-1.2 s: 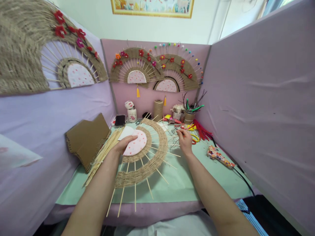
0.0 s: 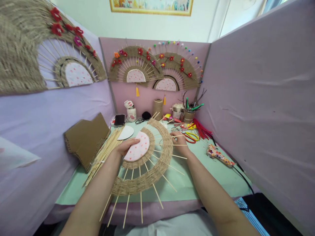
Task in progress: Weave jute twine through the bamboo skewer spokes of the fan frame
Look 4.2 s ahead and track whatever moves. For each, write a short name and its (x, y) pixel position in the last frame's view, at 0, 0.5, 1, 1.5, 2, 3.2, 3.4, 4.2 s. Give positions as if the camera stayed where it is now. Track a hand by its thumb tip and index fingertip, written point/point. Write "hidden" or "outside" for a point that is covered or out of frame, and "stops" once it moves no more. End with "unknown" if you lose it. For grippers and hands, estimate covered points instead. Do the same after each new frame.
woven fan frame with bamboo spokes: (145, 159) (123, 139) (149, 158) (147, 162) (148, 162) (156, 162) (155, 163) (149, 172)
jute twine strand: (171, 137) (173, 136) (173, 133) (175, 133) (178, 133) hidden hidden (172, 134)
left hand: (141, 142)/(142, 143) (122, 128)/(131, 129) (142, 140)/(146, 142) (144, 143)/(146, 144) (146, 144)/(147, 146) (151, 145)/(153, 143) (151, 143)/(154, 141) (146, 151)/(150, 150)
right hand: (170, 136)/(168, 137) (177, 139)/(179, 135) (166, 141)/(167, 128) (178, 134)/(177, 137) (185, 131)/(186, 129) unknown

